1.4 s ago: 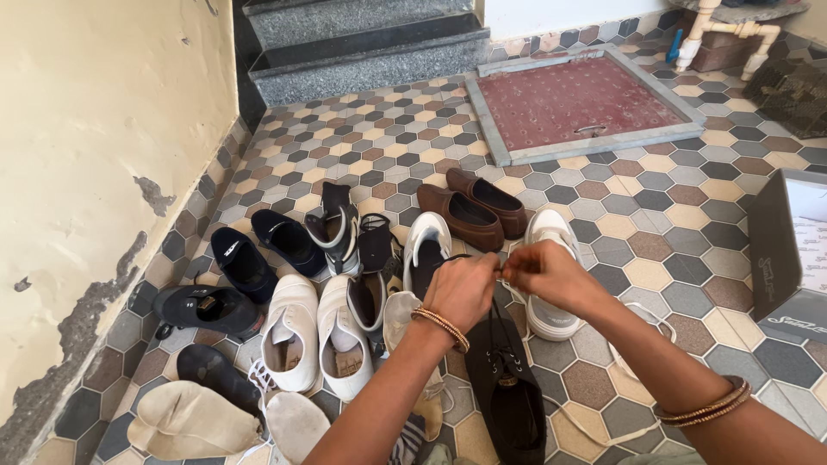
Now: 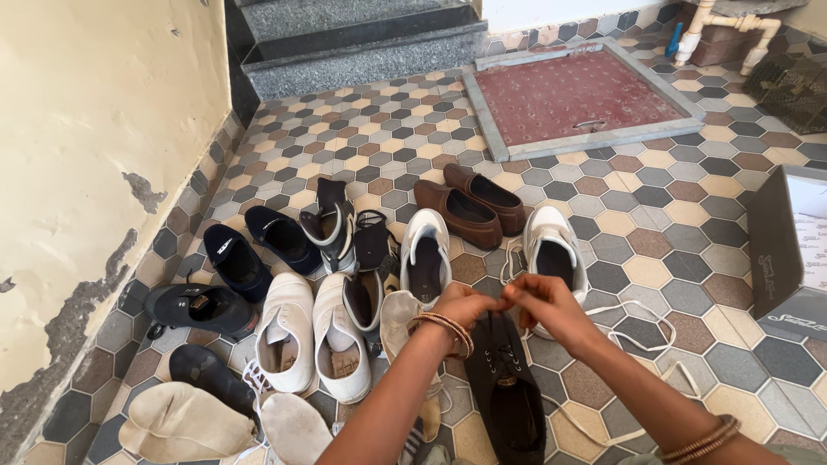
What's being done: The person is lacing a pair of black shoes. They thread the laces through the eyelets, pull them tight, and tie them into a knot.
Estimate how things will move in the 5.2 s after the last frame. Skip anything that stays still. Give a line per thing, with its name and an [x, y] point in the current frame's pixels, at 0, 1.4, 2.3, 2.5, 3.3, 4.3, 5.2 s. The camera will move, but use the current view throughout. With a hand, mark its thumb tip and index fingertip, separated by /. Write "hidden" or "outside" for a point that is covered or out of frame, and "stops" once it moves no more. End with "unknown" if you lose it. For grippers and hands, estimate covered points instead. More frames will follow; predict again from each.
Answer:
black shoelace: [499, 323] [508, 368] [509, 370] [505, 359] stops
left hand: [505, 300]/[493, 311] [486, 375]/[486, 373] [485, 384]/[476, 380] [494, 351]/[491, 354] [500, 355]/[504, 346] [500, 356]/[500, 343] [503, 359]/[501, 367]
right hand: [507, 291]/[503, 300] [529, 383]/[533, 377] [537, 373]/[549, 377] [522, 349]/[517, 354] [511, 348]/[504, 347] [510, 338]/[511, 340] [517, 365]/[506, 337]

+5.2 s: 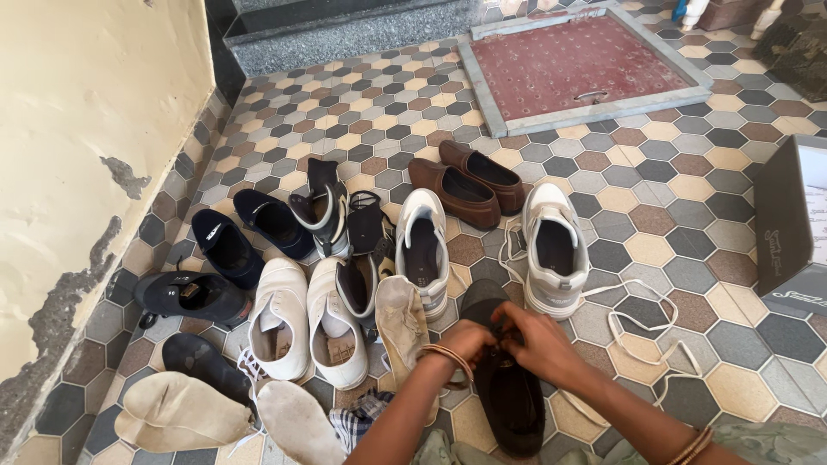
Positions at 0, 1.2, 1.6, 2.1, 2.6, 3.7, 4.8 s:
left hand: [494, 339]/[492, 347] [471, 332]/[479, 331] [468, 329]/[472, 327] [471, 327]/[468, 323] [479, 343]/[475, 341] [479, 334]/[469, 337] [477, 345]/[470, 340]
right hand: [508, 345]/[497, 317] [531, 359]/[540, 363] [526, 337]/[527, 336] [516, 355]/[521, 354] [524, 367]/[525, 360] [515, 368]/[524, 369] [482, 328]/[482, 334]

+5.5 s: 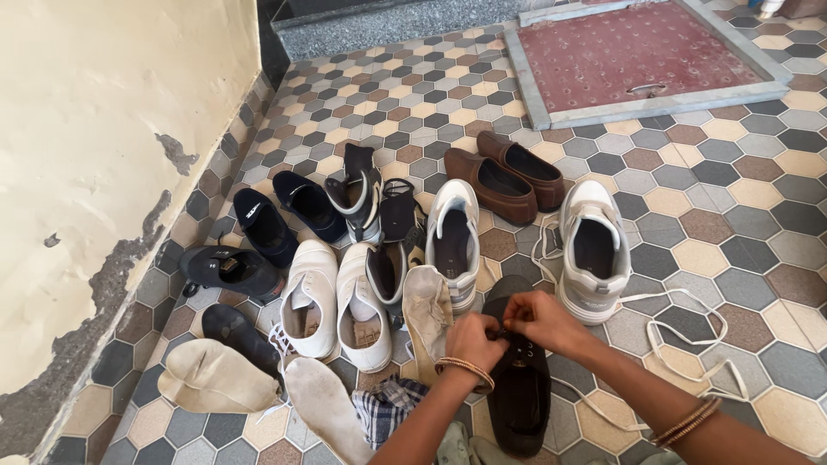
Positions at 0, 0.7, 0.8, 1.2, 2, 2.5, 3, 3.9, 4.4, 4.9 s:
black lace-up shoe: [518, 371] [509, 362] [509, 359] [502, 360] outside outside outside stops
black shoelace: [512, 338] [515, 345] [515, 344] [488, 349] outside outside hidden hidden hidden outside
black lace-up shoe: [230, 270] [230, 270] [230, 270] [230, 270] [230, 270] [230, 270] [230, 270] [234, 271] [198, 314] [224, 382]
beige insoles: [217, 377] [217, 377] [217, 377] [217, 377] [217, 377] [217, 377] [217, 377] [212, 369] [200, 362] [113, 372]
left hand: [503, 343]/[495, 333] [501, 372]/[475, 338] [496, 382]/[474, 346] [482, 364]/[471, 335] [140, 463]/[137, 457] outside outside [258, 378]/[235, 379] [237, 335]/[237, 335] [243, 396]/[215, 367]
right hand: [511, 326]/[511, 325] [533, 370]/[537, 315] [532, 381]/[535, 320] [530, 359]/[518, 303] [204, 456]/[202, 402] outside outside/[164, 447] [276, 285]/[277, 277] [244, 332]/[249, 326] [297, 398]/[281, 388]

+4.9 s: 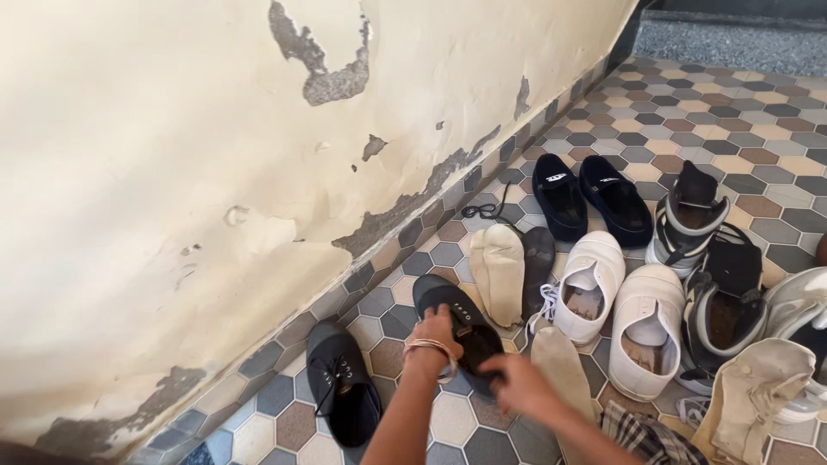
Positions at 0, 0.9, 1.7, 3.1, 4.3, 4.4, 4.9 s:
black lace-up shoe: [459, 329] [444, 357] [448, 364] [492, 358] [446, 378] stops
left hand: [454, 348]/[440, 307] [440, 341]/[436, 343] [439, 344]/[434, 337] [545, 367]/[497, 311] [412, 351]/[406, 348] [414, 346]/[408, 334] [444, 385]/[454, 334]
right hand: [499, 384]/[485, 363] [480, 384]/[461, 360] [521, 330]/[531, 305] [513, 338]/[488, 341] [459, 378]/[452, 374] [496, 358]/[487, 353] [540, 310]/[541, 290]

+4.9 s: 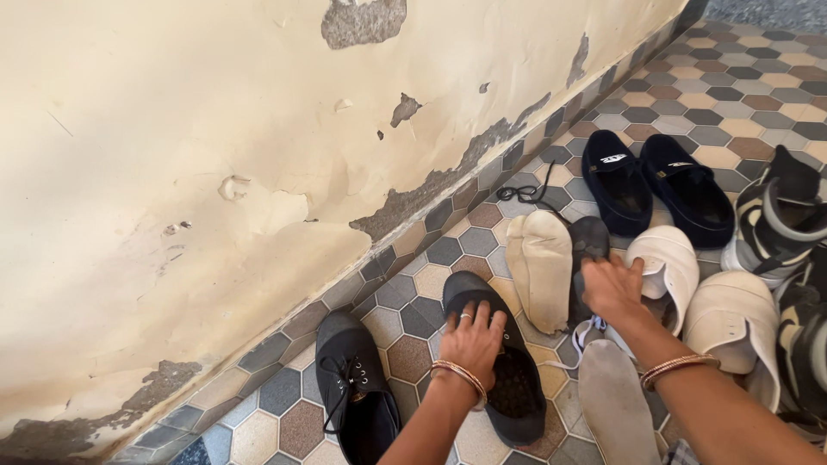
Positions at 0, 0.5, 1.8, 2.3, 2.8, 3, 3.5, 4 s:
black lace-up shoe: [496, 358] [487, 363] [476, 337] [473, 349] stops
black insole: [588, 252] [588, 252] [577, 277] [568, 236] [592, 194] [625, 261] [627, 346] [644, 357]
blue checkered cloth: outside outside outside outside outside outside outside [703, 240]
small dark insole piece: [588, 297] [514, 359] hidden hidden hidden hidden hidden hidden
left hand: [482, 366]/[496, 313] [479, 333]/[475, 325] [462, 348]/[452, 335] [511, 296]/[502, 281] [541, 236]/[490, 225] [582, 212]/[609, 218] [564, 268]/[608, 278] [563, 258]/[609, 260]
right hand: [588, 293]/[589, 272] [527, 343]/[524, 328] [601, 274]/[602, 258] [577, 236]/[593, 207] [608, 192]/[610, 181] [632, 243]/[622, 242] outside/[620, 453] [637, 257]/[648, 194]

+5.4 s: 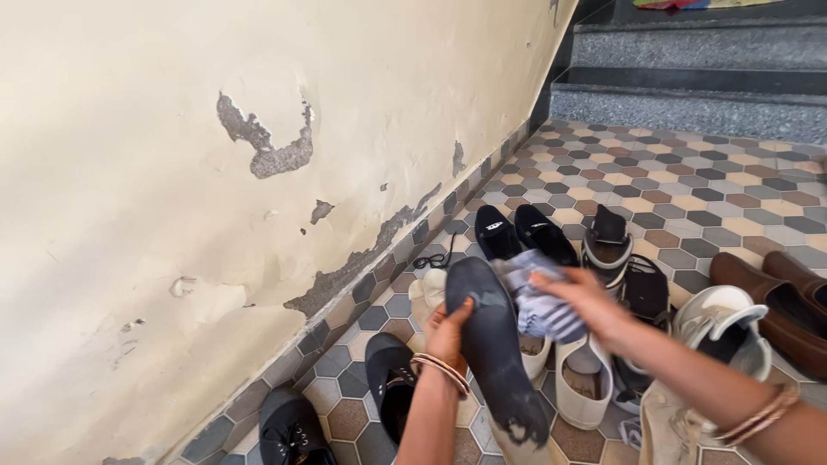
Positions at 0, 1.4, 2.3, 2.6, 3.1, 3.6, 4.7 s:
black insole: [495, 349] [478, 311] [516, 360] [497, 363] [466, 261] [493, 297] [539, 367]
blue checkered cloth: [543, 297] [485, 269] [554, 331] [539, 331] [505, 284] [596, 247] [514, 277]
left hand: [471, 303]/[470, 296] [451, 273]/[473, 264] [454, 297]/[453, 294] [444, 303]/[469, 304] [442, 247]/[478, 236] [435, 234]/[484, 235] [466, 311]/[496, 304]
right hand: [537, 282]/[543, 280] [516, 308]/[501, 263] [521, 293]/[523, 279] [508, 292]/[517, 268] [541, 347]/[511, 306] [595, 259]/[602, 210] [531, 303]/[520, 266]

